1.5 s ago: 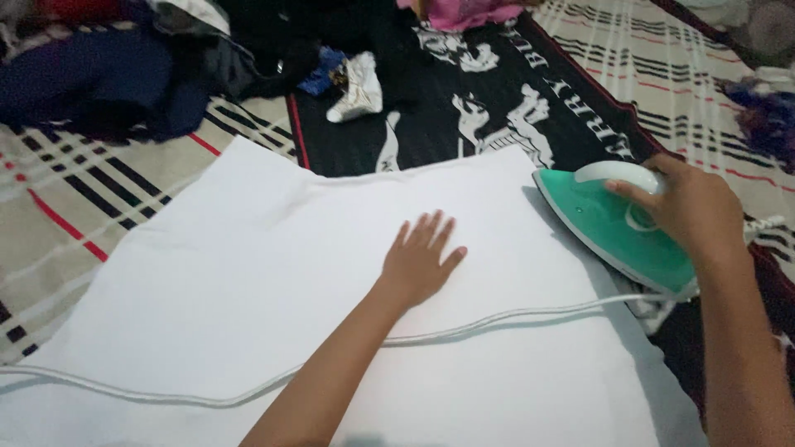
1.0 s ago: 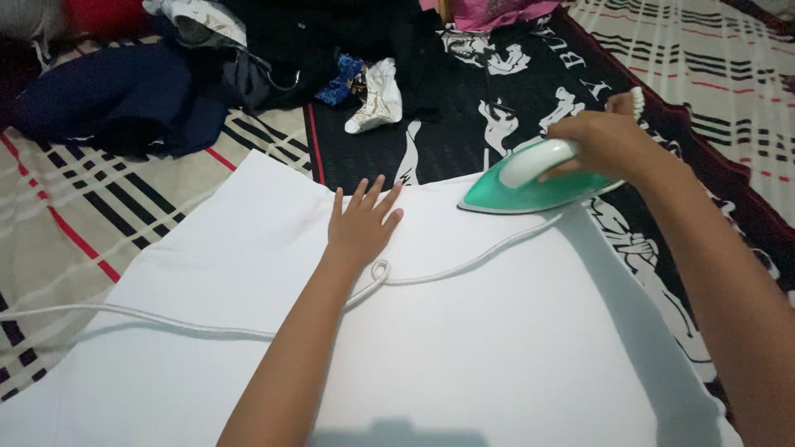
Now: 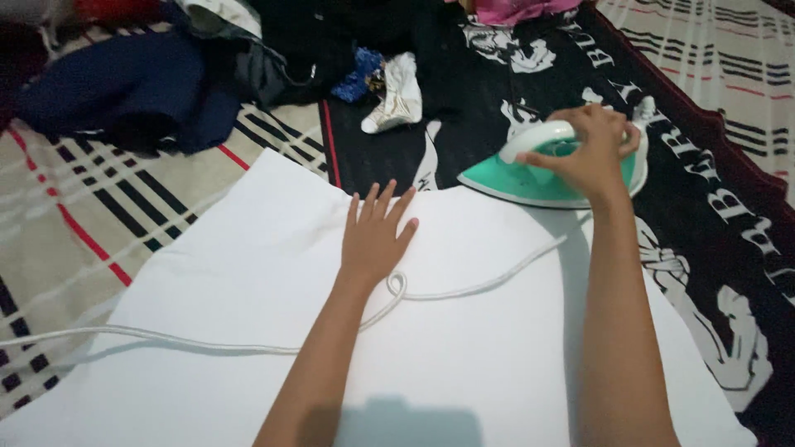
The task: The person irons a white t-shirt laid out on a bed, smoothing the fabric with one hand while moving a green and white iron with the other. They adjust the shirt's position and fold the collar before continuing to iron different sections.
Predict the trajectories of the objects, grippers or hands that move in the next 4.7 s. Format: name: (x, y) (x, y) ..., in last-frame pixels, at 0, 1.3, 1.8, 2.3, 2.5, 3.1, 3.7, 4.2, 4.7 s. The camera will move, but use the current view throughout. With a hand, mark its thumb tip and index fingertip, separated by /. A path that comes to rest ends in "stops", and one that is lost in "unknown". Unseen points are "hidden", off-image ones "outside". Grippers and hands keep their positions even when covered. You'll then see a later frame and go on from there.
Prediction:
green and white iron: (550, 166) (600, 173) (553, 175) (558, 175) (555, 176) (558, 171) (557, 160) stops
white iron power cord: (396, 286) (396, 286) (396, 286) (396, 286) (396, 286) (396, 286) (396, 286) (376, 257) (382, 260)
white t-shirt: (404, 325) (404, 325) (394, 312) (395, 315) (392, 317) (395, 316) (399, 306) stops
left hand: (415, 220)/(411, 187) (438, 206)/(432, 179) (420, 196)/(416, 190) (390, 209)/(385, 199) (370, 212)/(366, 208) (366, 215)/(368, 208) (403, 142)/(408, 116) (527, 240)/(523, 226) (505, 258)/(494, 260)
right hand: (520, 170)/(550, 132) (577, 182)/(606, 143) (519, 182)/(547, 144) (523, 178)/(554, 139) (526, 184)/(553, 140) (523, 185)/(555, 137) (428, 133)/(397, 100) (569, 87)/(566, 75) (645, 134)/(675, 119)

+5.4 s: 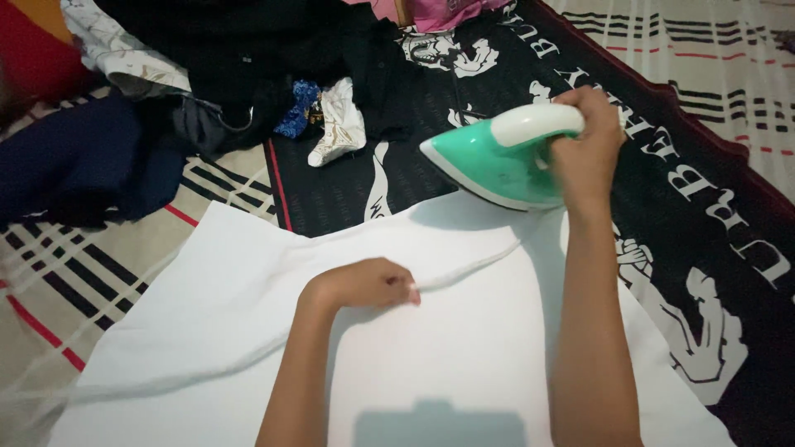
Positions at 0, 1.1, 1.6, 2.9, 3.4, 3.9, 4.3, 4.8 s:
green and white iron: (512, 158) (502, 174) (490, 160) (488, 166) (486, 165) (550, 143) (559, 157) (414, 206)
white iron power cord: (360, 302) (280, 150) (246, 212) (246, 212) (246, 212) (246, 212) (295, 240) (171, 196)
left hand: (411, 291)/(416, 302) (310, 150)/(306, 148) (316, 246)/(286, 217) (312, 251)/(285, 223) (315, 251)/(285, 222) (450, 240)/(435, 203) (417, 229)/(412, 202) (159, 190)/(197, 183)
right hand: (556, 135)/(557, 111) (510, 159)/(493, 137) (492, 178)/(489, 117) (467, 178)/(496, 127) (466, 166)/(501, 120) (531, 144)/(594, 106) (526, 161)/(584, 119) (401, 227)/(414, 167)

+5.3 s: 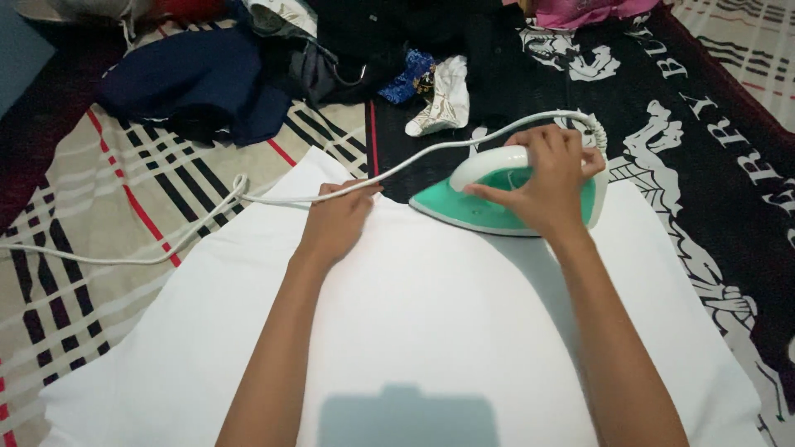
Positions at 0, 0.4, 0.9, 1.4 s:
white t-shirt: (416, 329) (398, 315) stops
left hand: (370, 202)/(377, 191) (384, 205)/(368, 198) (361, 163)/(354, 160) (380, 223)/(377, 206)

